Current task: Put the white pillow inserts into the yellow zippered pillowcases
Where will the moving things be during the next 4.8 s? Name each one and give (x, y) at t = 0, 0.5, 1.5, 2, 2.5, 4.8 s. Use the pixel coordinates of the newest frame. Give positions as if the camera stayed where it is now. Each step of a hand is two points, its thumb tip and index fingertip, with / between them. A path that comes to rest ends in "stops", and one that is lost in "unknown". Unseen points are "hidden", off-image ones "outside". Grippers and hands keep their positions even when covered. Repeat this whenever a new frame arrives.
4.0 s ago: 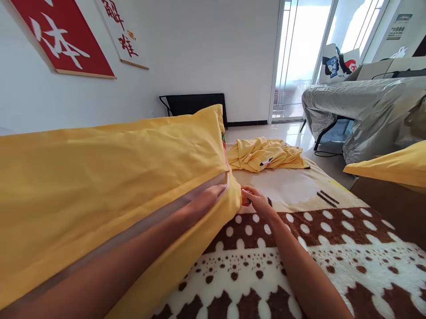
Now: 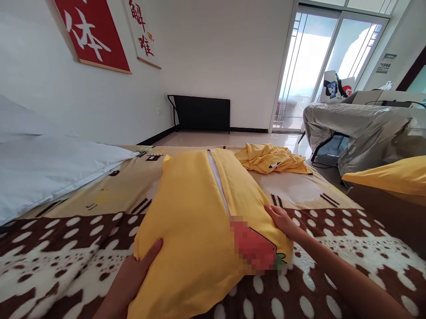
yellow zippered pillowcase: (203, 226) (206, 221) (207, 222) (205, 219) (207, 210) hidden
white pillow insert: (217, 180) (218, 182) (219, 182) (217, 180) (216, 163) hidden
left hand: (167, 237)/(166, 252) (168, 238)/(167, 250) (168, 239)/(169, 252) (155, 236)/(155, 252) (167, 180)/(168, 186) unknown
right hand: (263, 205)/(262, 216) (264, 206)/(263, 218) (265, 207)/(263, 218) (265, 204)/(262, 216) (253, 173)/(244, 170) unknown

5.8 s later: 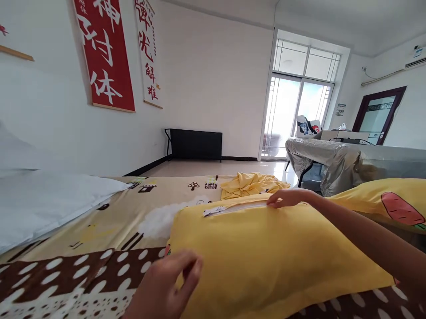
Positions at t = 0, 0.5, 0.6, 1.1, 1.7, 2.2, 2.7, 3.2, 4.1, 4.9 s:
yellow zippered pillowcase: (270, 253) (259, 242) (261, 242) (251, 198) (234, 202) (245, 225) (237, 249) (233, 246) (226, 238) (232, 246)
white pillow insert: (243, 208) (247, 204) (247, 204) (257, 183) (250, 219) (275, 171) hidden hidden hidden hidden
right hand: (272, 206)/(266, 207) (287, 200)/(287, 198) (286, 199)/(287, 200) (326, 166)/(323, 160) (303, 209)/(298, 209) (316, 163)/(307, 162) (280, 204)/(277, 207) (257, 208)/(253, 206) (282, 212)/(280, 216) (270, 205)/(279, 210)

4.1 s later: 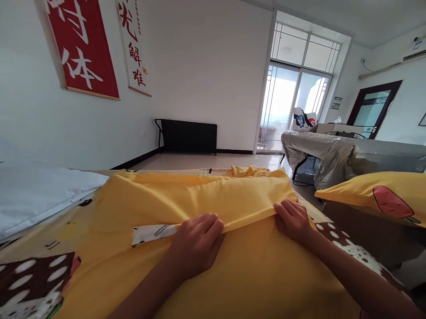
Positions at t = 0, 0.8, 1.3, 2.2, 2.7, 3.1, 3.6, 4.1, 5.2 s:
yellow zippered pillowcase: (213, 239) (220, 246) (226, 249) (229, 192) (225, 190) (226, 189) (230, 188) (231, 186) (233, 186)
left hand: (221, 227)/(220, 236) (149, 218)/(152, 223) (153, 218)/(148, 232) (188, 203)/(184, 212) (187, 204)/(189, 212) (193, 206)/(191, 209) (196, 209)/(196, 212) (198, 209)/(198, 212) (192, 205)/(192, 211)
right hand: (274, 209)/(273, 213) (262, 202)/(272, 207) (281, 212)/(283, 216) (288, 194)/(290, 202) (196, 218)/(197, 221) (192, 218)/(188, 216) (185, 220)/(190, 225) (190, 216)/(191, 223) (193, 217)/(194, 221)

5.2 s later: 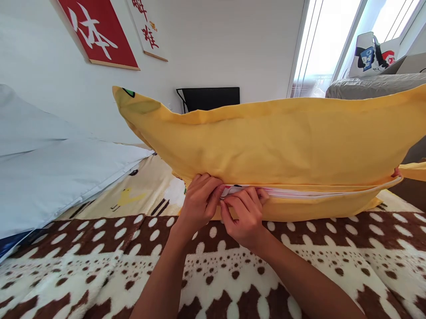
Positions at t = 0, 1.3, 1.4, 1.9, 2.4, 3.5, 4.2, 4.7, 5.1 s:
yellow zippered pillowcase: (276, 161) (280, 161) (280, 161) (281, 160) (272, 163) (265, 162) stops
left hand: (220, 186)/(222, 194) (218, 191)/(221, 194) (218, 190)/(221, 193) (216, 184)/(218, 190) (228, 188)/(231, 191) (238, 191)/(247, 188) (236, 191)/(246, 189) stops
right hand: (224, 201)/(225, 207) (228, 199)/(226, 204) (228, 199)/(226, 204) (240, 194)/(240, 203) (237, 193)/(238, 199) (280, 191)/(279, 199) (282, 189)/(283, 196) (271, 196)/(270, 199) (283, 193)/(280, 197)

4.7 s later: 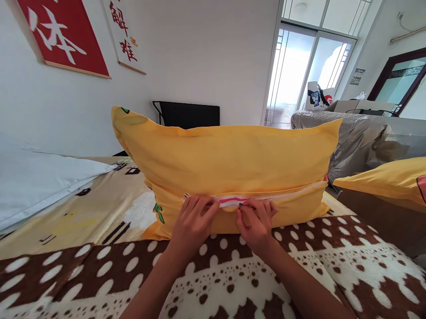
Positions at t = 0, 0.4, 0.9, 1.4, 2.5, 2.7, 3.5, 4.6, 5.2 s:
left hand: (210, 208)/(220, 206) (207, 208)/(217, 206) (207, 208)/(217, 206) (206, 207)/(215, 206) (263, 197)/(266, 202) (264, 197)/(264, 204) (280, 195)/(286, 189) (282, 193)/(290, 194) (286, 195)/(293, 197)
right hand: (240, 209)/(239, 212) (250, 205)/(247, 209) (257, 204)/(256, 209) (252, 201)/(253, 208) (273, 202)/(271, 208) (275, 200)/(274, 208) (295, 192)/(294, 199) (322, 180)/(320, 187) (329, 180)/(327, 185)

